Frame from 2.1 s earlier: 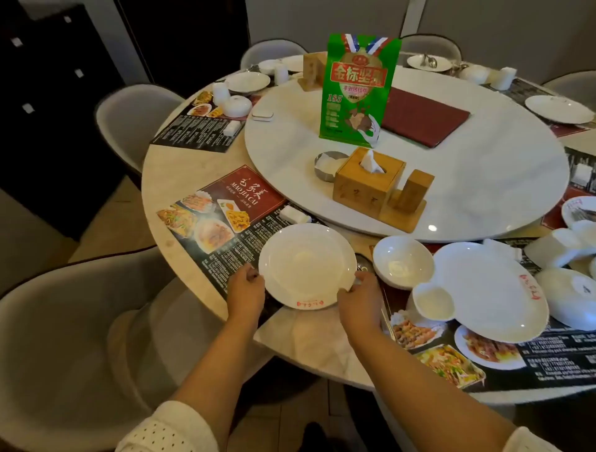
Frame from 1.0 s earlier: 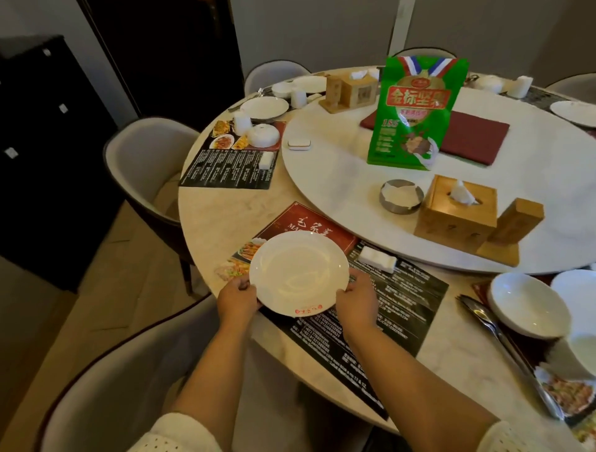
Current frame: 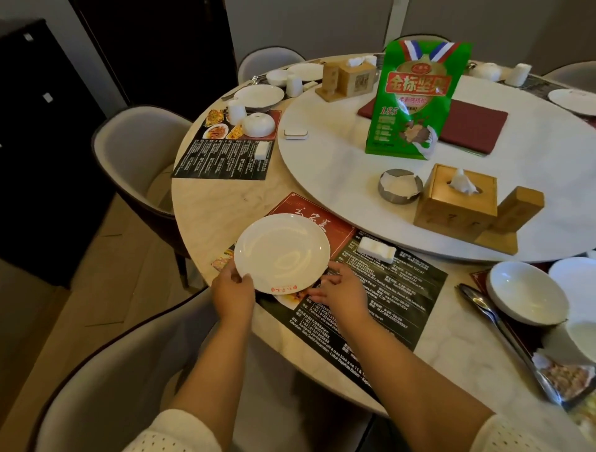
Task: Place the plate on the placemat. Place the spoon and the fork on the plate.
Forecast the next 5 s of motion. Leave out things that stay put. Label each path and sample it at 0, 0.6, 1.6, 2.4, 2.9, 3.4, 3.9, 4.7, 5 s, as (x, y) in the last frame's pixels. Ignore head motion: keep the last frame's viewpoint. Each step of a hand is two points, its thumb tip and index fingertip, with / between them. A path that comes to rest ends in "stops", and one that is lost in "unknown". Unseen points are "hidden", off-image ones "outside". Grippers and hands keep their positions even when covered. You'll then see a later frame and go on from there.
metal spoon: (508, 338) (508, 338) (499, 321) (364, 280) (270, 274) (269, 270) (267, 262) stops
metal fork: (508, 346) (508, 346) (508, 346) (508, 346) (508, 346) (508, 346) (493, 327) (345, 282) (282, 263)
left hand: (246, 274)/(236, 257) (414, 329)/(419, 310) (418, 334)/(415, 307) (367, 317)/(369, 312) (269, 300)/(271, 297) (271, 301)/(260, 290) (407, 346)/(407, 319) (341, 309)/(349, 304) (279, 291)/(274, 272)
right hand: (323, 282)/(327, 263) (505, 347)/(498, 333) (520, 334)/(516, 337) (374, 281)/(365, 282) (334, 313)/(340, 284) (351, 316)/(349, 292) (506, 346)/(498, 332) (367, 290)/(359, 287) (353, 309)/(350, 295)

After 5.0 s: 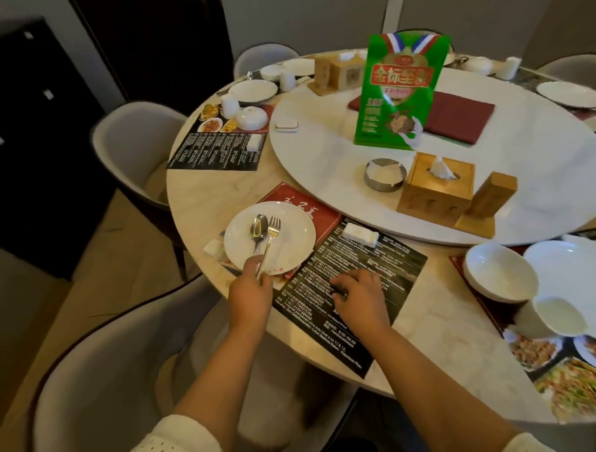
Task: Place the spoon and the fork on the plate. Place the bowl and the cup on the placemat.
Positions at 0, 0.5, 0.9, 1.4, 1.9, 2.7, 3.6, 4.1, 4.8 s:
metal fork: (267, 245) (265, 238) (274, 241) (279, 238) (270, 251) stops
small white bowl: (500, 272) (500, 272) (500, 272) (500, 272) (503, 271) (438, 266) (341, 276) stops
white ceramic cup: (549, 319) (549, 319) (549, 319) (549, 319) (549, 319) (549, 319) (549, 319) (549, 319) (534, 316)
left hand: (264, 271)/(261, 254) (260, 262)/(258, 245) (264, 265)/(258, 253) (295, 271)/(295, 259) (441, 274)/(450, 267) (410, 254)/(409, 242) (313, 251)/(313, 240) (340, 224)/(349, 220) (459, 290)/(471, 282)
right hand: (335, 289)/(333, 277) (338, 291)/(333, 276) (338, 291)/(333, 276) (353, 300)/(346, 287) (486, 293)/(478, 296) (445, 291)/(449, 285) (376, 268)/(382, 266) (381, 249)/(371, 240) (512, 309)/(539, 294)

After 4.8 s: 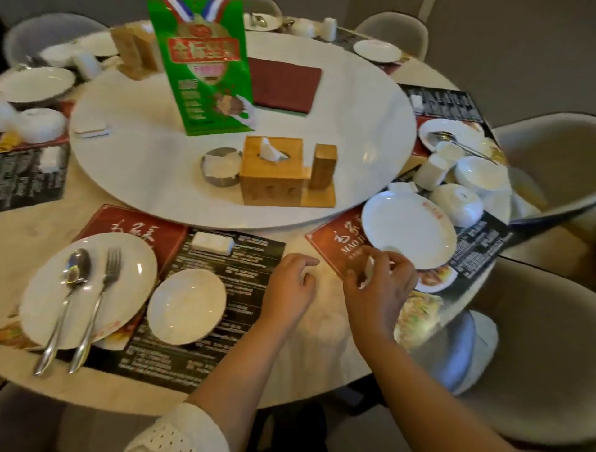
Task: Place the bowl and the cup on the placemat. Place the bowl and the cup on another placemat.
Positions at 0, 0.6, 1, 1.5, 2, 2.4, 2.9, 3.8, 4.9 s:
white ceramic cup: (374, 269) (346, 255) (263, 244) (254, 250) stops
left hand: (311, 271)/(320, 259) (304, 292)/(306, 266) (263, 326)/(255, 299) (260, 338)/(255, 309) (248, 372)/(258, 338) (198, 413)/(218, 397) outside outside outside
right hand: (353, 275)/(369, 254) (328, 262)/(357, 233) (248, 258)/(265, 217) (238, 267)/(257, 231) (259, 299)/(280, 268) (242, 356)/(235, 344) (98, 427)/(85, 421) outside outside

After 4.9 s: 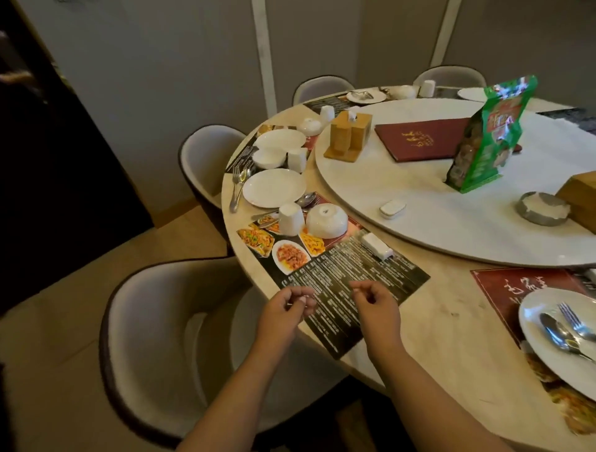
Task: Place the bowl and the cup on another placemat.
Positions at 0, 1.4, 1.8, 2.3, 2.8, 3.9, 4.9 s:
small white bowl: (327, 221) (324, 215) (320, 218) (329, 210) (341, 253) (342, 248) (342, 248)
white ceramic cup: (291, 219) (291, 219) (291, 219) (291, 219) (291, 219) (295, 215) (407, 248)
left hand: (304, 297)/(314, 292) (306, 226)/(313, 220) (297, 235)/(305, 228) (305, 231)/(311, 225) (328, 236)/(331, 234) (300, 215)/(298, 200) (392, 217)/(401, 230)
right hand: (357, 286)/(351, 283) (326, 225)/(336, 208) (307, 236)/(326, 199) (314, 222)/(342, 203) (370, 251)/(364, 258) (323, 229)/(319, 220) (395, 248)/(424, 232)

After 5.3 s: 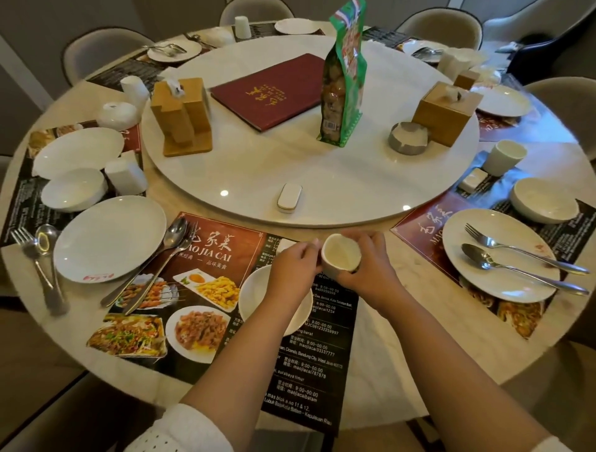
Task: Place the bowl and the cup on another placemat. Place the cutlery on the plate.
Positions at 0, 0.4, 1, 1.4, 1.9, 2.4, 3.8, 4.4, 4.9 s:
small white bowl: (275, 299) (275, 299) (275, 315) (285, 317) stops
metal fork: (163, 266) (163, 266) (163, 266) (163, 266) (163, 266) (163, 266) (163, 266) (149, 249) (95, 234)
left hand: (318, 240)/(331, 247) (241, 266)/(244, 251) (238, 305)/(247, 288) (239, 326)/(244, 308) (104, 359)/(110, 346) outside (54, 227)/(64, 210) (81, 235)/(82, 233) (73, 232)/(87, 225)
right hand: (324, 268)/(343, 233) (319, 296)/(325, 292) (310, 319)/(313, 312) (316, 343)/(321, 323) (175, 368)/(161, 365) (36, 351)/(22, 343) (124, 269)/(131, 258) (157, 272)/(159, 273) (116, 256)/(117, 252)

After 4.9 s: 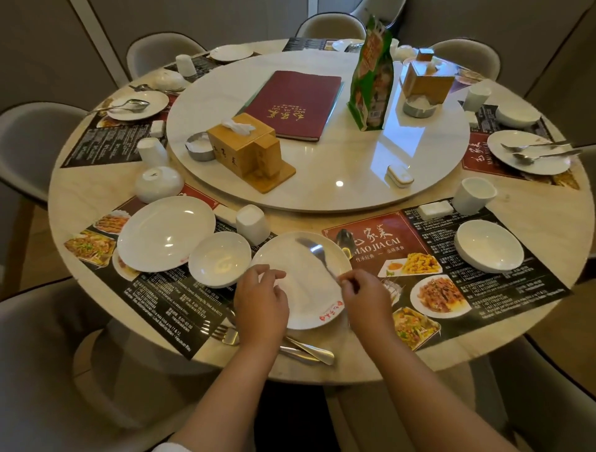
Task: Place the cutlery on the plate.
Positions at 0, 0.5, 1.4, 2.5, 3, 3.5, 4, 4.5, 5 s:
white plate with red lettering: (301, 280) (301, 280) (301, 280) (301, 280) (301, 280) (301, 279) (336, 271) (391, 269) (396, 271)
metal fork: (328, 267) (310, 286) (319, 296) stops
metal spoon: (346, 253) (346, 253) (370, 235) (298, 291) (298, 293) (387, 294) stops
left hand: (276, 289)/(283, 275) (271, 303)/(273, 286) (353, 242)/(352, 229) (300, 308)/(295, 283) (299, 317)/(292, 289) (269, 297)/(256, 275) (304, 284)/(296, 265) (359, 280)/(354, 260) (357, 286)/(363, 268)
right hand: (346, 278)/(339, 277) (320, 300)/(324, 295) (386, 192)/(388, 201) (353, 281)/(349, 279) (347, 282)/(347, 279) (348, 281)/(347, 280) (386, 280)/(386, 275) (439, 286)/(439, 280) (446, 279)/(444, 274)

